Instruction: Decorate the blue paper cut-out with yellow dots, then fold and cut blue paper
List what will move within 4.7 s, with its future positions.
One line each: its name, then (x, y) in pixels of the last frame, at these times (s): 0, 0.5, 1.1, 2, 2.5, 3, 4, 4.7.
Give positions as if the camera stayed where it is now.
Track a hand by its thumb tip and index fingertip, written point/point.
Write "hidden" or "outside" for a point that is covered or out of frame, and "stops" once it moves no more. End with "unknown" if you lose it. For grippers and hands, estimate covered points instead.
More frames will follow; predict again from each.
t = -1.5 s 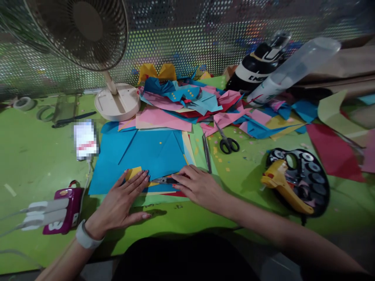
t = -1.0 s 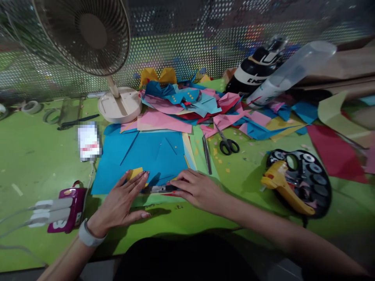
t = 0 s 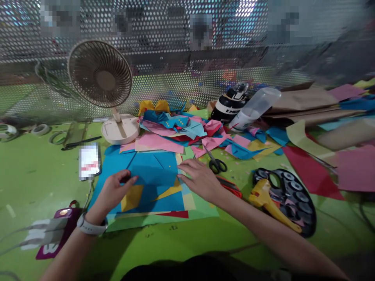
folded blue paper triangle: (157, 178) (156, 182) (154, 181) (156, 177) (157, 157) (155, 171) (156, 181) (155, 181)
flat blue paper triangle: (142, 172) (142, 161) (138, 152) (139, 158) stops
left hand: (138, 177)/(131, 184) (134, 160)/(131, 158) (139, 146)/(137, 148) (158, 168)/(148, 150) (146, 153)/(136, 162) (144, 180)/(138, 174) (154, 197)/(154, 193) (144, 192)/(142, 195)
right hand: (179, 175)/(176, 169) (177, 173)/(171, 165) (173, 178)/(168, 173) (170, 186)/(170, 176) (177, 169)/(173, 161) (177, 176)/(173, 167) (170, 191)/(166, 192) (165, 187)/(169, 189)

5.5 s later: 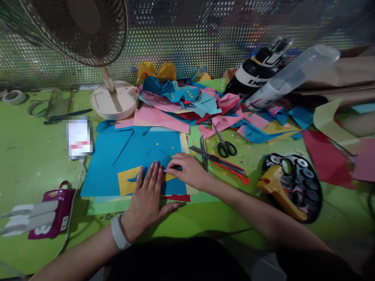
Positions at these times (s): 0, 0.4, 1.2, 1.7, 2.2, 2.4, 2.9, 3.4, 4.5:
left hand: (179, 207)/(166, 168) (180, 207)/(166, 167) (180, 205)/(166, 167) (179, 204)/(166, 167) (175, 199)/(166, 168) (175, 200)/(165, 168) (179, 208)/(155, 174) (166, 201)/(139, 176) (153, 171)/(149, 175)
right hand: (166, 170)/(168, 171) (165, 170)/(168, 171) (164, 166)/(173, 167) (178, 158)/(189, 159) (165, 201)/(162, 168) (167, 200)/(164, 168) (167, 202)/(164, 170) (167, 199)/(164, 171) (180, 188)/(180, 158)

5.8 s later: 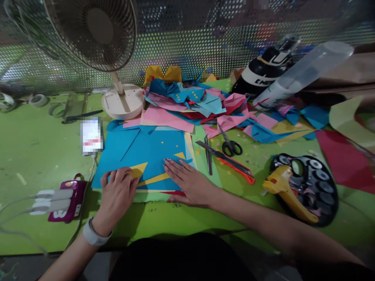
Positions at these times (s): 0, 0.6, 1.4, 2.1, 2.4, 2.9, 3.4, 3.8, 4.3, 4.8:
folded blue paper triangle: (156, 167) (159, 166) (157, 167) (162, 160) stops
left hand: (136, 179)/(132, 183) (169, 183)/(159, 166) (149, 188)/(137, 172) (157, 174)/(165, 172) (157, 175)/(161, 173) (158, 173)/(157, 174) (154, 169)/(156, 167) (175, 189)/(170, 167) stops

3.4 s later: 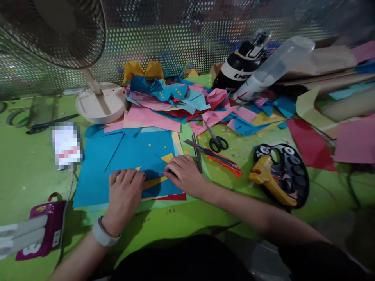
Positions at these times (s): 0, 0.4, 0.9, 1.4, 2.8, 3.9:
left hand: (143, 178)/(146, 175) (167, 195)/(160, 172) (171, 199)/(160, 171) (169, 197)/(161, 169) (149, 212)/(130, 178) (138, 215)/(126, 180)
right hand: (162, 173)/(167, 172) (164, 172)/(167, 174) (163, 171)/(169, 173) (169, 170)/(173, 163) (172, 208)/(174, 169) (171, 185)/(170, 171)

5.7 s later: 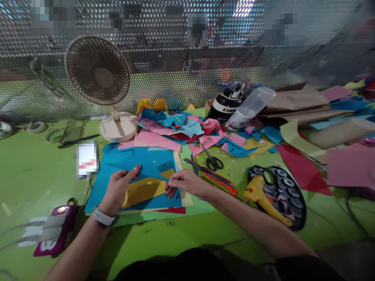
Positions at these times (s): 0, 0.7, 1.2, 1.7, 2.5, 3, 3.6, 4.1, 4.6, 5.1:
folded blue paper triangle: (150, 168) (148, 171) (159, 185) (158, 186) (156, 182) (156, 182) (155, 180) (154, 185) (149, 182) (154, 185)
left hand: (140, 167)/(139, 172) (124, 159)/(126, 162) (153, 178)/(152, 183) (158, 182)/(150, 189) (156, 183)/(151, 184) (155, 181)/(151, 181) (148, 178)/(146, 162) (152, 189)/(157, 180) (149, 187)/(153, 180) (154, 191)/(156, 184)
right hand: (165, 183)/(167, 190) (161, 190)/(164, 196) (164, 182)/(164, 184) (163, 181)/(166, 185) (164, 183)/(166, 185) (166, 180)/(164, 180) (170, 185)/(161, 179) (171, 188)/(162, 180) (171, 182)/(167, 177) (171, 186)/(166, 183)

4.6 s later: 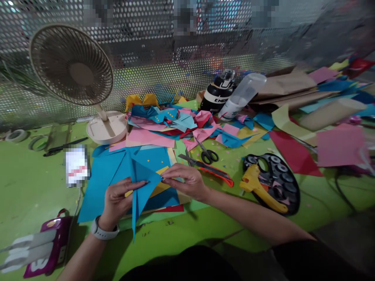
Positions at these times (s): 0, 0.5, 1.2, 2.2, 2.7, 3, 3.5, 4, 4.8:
folded blue paper triangle: (142, 186) (147, 189) (144, 180) (142, 182) (141, 179) (141, 179) (141, 176) (148, 178) (147, 178)
left hand: (143, 191)/(146, 183) (147, 196)/(150, 188) (145, 190)/(145, 187) (146, 189)/(144, 187) (146, 186)/(134, 176) (147, 185)/(132, 169) (146, 182)/(138, 180) (150, 184)/(140, 183) (150, 183)/(142, 178)
right hand: (165, 184)/(160, 179) (165, 188)/(159, 185) (160, 188)/(158, 181) (161, 185)/(159, 185) (161, 184)/(159, 186) (160, 184)/(159, 186) (161, 183)/(159, 181) (156, 189)/(158, 191) (159, 184)/(163, 187)

